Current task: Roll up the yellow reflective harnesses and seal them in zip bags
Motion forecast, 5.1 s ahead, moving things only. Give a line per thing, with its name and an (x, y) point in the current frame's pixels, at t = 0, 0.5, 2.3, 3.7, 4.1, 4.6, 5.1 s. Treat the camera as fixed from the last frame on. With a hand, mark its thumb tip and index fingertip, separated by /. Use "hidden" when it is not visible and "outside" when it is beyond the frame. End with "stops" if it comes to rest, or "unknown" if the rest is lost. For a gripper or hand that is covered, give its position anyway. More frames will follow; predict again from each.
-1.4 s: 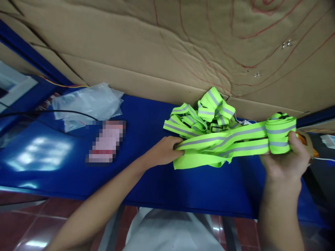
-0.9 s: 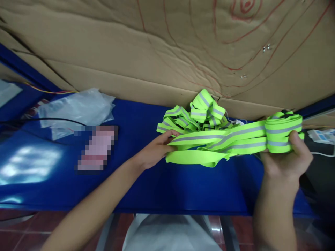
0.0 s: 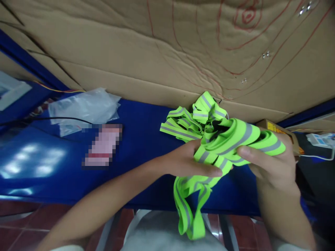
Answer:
yellow reflective harness: (225, 150) (212, 157) (245, 142) (200, 174) (188, 169) (194, 169) (205, 162)
left hand: (223, 177)/(230, 152) (209, 183)/(223, 171) (196, 175)/(204, 155) (203, 183)/(211, 167) (198, 171)/(202, 152) (196, 174)/(201, 158) (194, 178)/(204, 159)
right hand: (236, 149)/(233, 140) (216, 149)/(216, 135) (254, 137)/(256, 127) (207, 163)/(196, 154) (198, 177)/(187, 151) (195, 160)/(195, 147) (210, 156)/(213, 141)

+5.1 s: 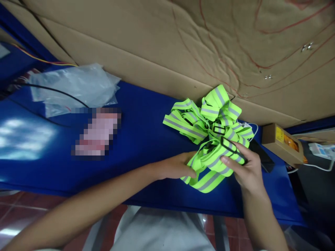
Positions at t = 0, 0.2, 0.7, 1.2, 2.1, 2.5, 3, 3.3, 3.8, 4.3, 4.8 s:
yellow reflective harness: (212, 164) (211, 165) (205, 162) (205, 166) (193, 148) (192, 147) (198, 152) (202, 165) (201, 163) (203, 164) (199, 162)
left hand: (199, 181)/(211, 161) (207, 171)/(210, 137) (192, 152)/(200, 158) (203, 172)/(212, 147) (191, 136)/(193, 134) (186, 131)/(196, 130) (200, 150)/(197, 137) (209, 168)/(209, 148) (207, 167)/(203, 137) (210, 171)/(199, 134) (208, 168)/(204, 148)
right hand: (219, 158)/(222, 142) (220, 155)/(221, 142) (214, 155)/(213, 142) (211, 155)/(212, 142) (206, 151)/(205, 135) (203, 155)/(197, 159) (213, 159)/(213, 136) (218, 150)/(217, 138) (206, 153)/(209, 141) (226, 152)/(210, 137) (206, 161)/(200, 139)

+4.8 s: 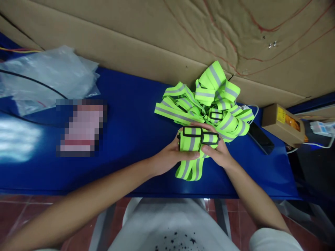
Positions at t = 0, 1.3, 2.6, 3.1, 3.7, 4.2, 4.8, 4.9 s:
yellow reflective harness: (195, 150) (202, 149) (196, 158) (184, 135) (199, 145) (207, 147) (206, 141) (206, 140)
left hand: (204, 155)/(200, 135) (209, 171)/(211, 156) (201, 165)/(207, 149) (192, 133)/(190, 119) (203, 160)/(208, 132) (171, 128)/(172, 86) (57, 84)/(41, 84) (52, 84)/(40, 80)
right hand: (203, 148)/(195, 126) (207, 146)/(208, 132) (201, 156)/(197, 141) (185, 160)/(178, 141) (203, 158)/(199, 123) (203, 153)/(205, 135) (204, 144)/(204, 127) (203, 145)/(204, 127)

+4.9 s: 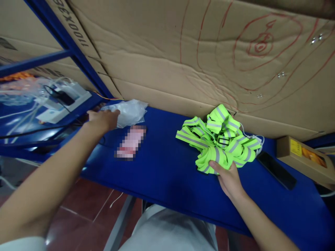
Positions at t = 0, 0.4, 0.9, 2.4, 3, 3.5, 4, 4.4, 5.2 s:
yellow reflective harness: (213, 159) (214, 157) (224, 156) (206, 163) (207, 159) (207, 156) (207, 158) (192, 160) (190, 162)
clear zip bag: (120, 114) (114, 115) (175, 161) (175, 155) (178, 155) (177, 153) (177, 155) stops
left hand: (125, 116)/(119, 114) (110, 105)/(108, 103) (202, 159)/(203, 154) (201, 182)/(211, 153) (206, 170)/(215, 151) (205, 166)/(221, 152) (204, 168)/(216, 147) (205, 166)/(222, 152) (195, 178)/(211, 153)
right hand: (210, 161)/(213, 149) (211, 160)/(212, 151) (221, 154)/(224, 145) (198, 166)/(203, 158) (207, 166)/(205, 157) (208, 160)/(207, 160) (204, 162)/(203, 157) (203, 160)/(199, 160) (198, 171)/(200, 164)

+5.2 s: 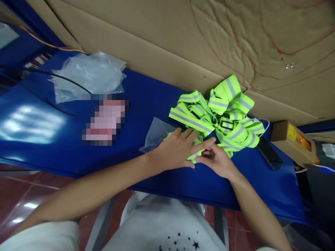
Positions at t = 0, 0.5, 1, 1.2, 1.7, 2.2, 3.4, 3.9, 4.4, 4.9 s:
yellow reflective harness: (186, 148) (175, 143) (176, 146) (194, 155) (189, 154) (195, 154) (197, 163) (195, 160) (197, 162) (197, 167)
clear zip bag: (169, 141) (170, 142) (177, 146) (190, 152) (190, 154) (196, 154) (198, 159) (195, 156) (198, 158) (197, 163)
left hand: (190, 164)/(213, 139) (196, 157)/(218, 137) (202, 161)/(225, 144) (206, 173)/(227, 137) (204, 157)/(205, 135) (207, 168)/(207, 141) (205, 149)/(208, 147) (198, 133)/(203, 138) (199, 135)/(206, 137) (204, 140)/(210, 143)
right hand: (196, 159)/(198, 150) (191, 152)/(195, 150) (192, 185)/(186, 158) (199, 170)/(193, 157) (207, 161)/(209, 140) (209, 172)/(205, 153) (220, 158)/(227, 157) (221, 149)/(220, 150) (220, 149)/(221, 151) (215, 151)/(216, 152)

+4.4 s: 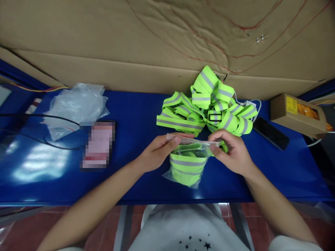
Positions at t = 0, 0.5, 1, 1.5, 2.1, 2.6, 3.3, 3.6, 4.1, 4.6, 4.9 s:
yellow reflective harness: (188, 165) (189, 169) (190, 174) (194, 176) (195, 182) (195, 187) (195, 189) (193, 167) (144, 99) (144, 108) (126, 101)
clear zip bag: (188, 160) (189, 165) (190, 170) (193, 173) (194, 179) (194, 185) (194, 187) (193, 166) (145, 98) (146, 108) (128, 101)
left hand: (182, 137)/(193, 137) (188, 142)/(198, 141) (190, 148)/(198, 141) (198, 174)/(196, 133) (200, 180)/(197, 136) (201, 187)/(201, 140) (202, 192)/(201, 140) (196, 186)/(198, 147) (144, 113)/(140, 100) (142, 118)/(148, 106) (137, 116)/(141, 99)
right hand: (210, 145)/(211, 147) (206, 148)/(206, 149) (204, 150)/(204, 151) (204, 151)/(204, 152) (201, 156)/(202, 156) (198, 159)/(200, 160) (194, 157)/(195, 159) (207, 145)/(206, 143) (204, 143)/(200, 138) (193, 151)/(189, 150) (192, 154)/(189, 153)

